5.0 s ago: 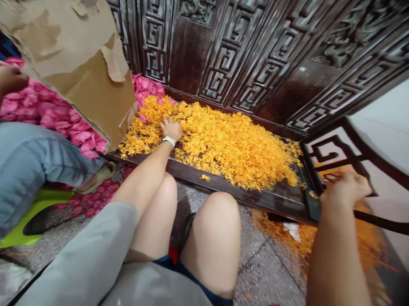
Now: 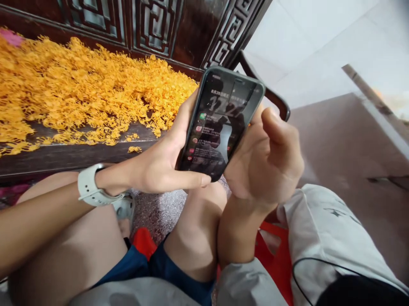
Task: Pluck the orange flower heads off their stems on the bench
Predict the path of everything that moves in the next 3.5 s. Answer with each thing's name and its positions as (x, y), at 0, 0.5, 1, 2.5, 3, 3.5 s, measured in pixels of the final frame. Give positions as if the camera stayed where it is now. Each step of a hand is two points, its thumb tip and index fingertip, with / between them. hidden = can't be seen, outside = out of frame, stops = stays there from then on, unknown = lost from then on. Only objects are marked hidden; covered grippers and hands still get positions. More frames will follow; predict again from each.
smartphone in dark case: (220, 125) (210, 122) (200, 120) (224, 138) (222, 140) hidden
left hand: (220, 183)/(219, 76) (214, 149)/(217, 89) (201, 121)/(203, 92) (180, 175)/(189, 165) (180, 126)/(191, 107) (201, 163)/(206, 148)
right hand: (290, 93)/(232, 76) (220, 132)/(219, 98) (217, 115)/(205, 99) (221, 135)/(228, 129) (135, 169)/(127, 146) (231, 144)/(232, 121)

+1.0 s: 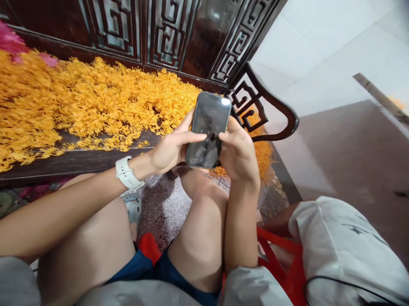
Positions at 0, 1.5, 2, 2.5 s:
smartphone in dark case: (208, 131) (231, 145) (229, 149) hidden
left hand: (209, 133)/(211, 105) (187, 181)/(196, 171) (189, 135)/(199, 117) (207, 169)/(213, 155)
right hand: (224, 127)/(213, 111) (228, 142)/(235, 137) (147, 175)/(139, 153) (238, 152)/(238, 130)

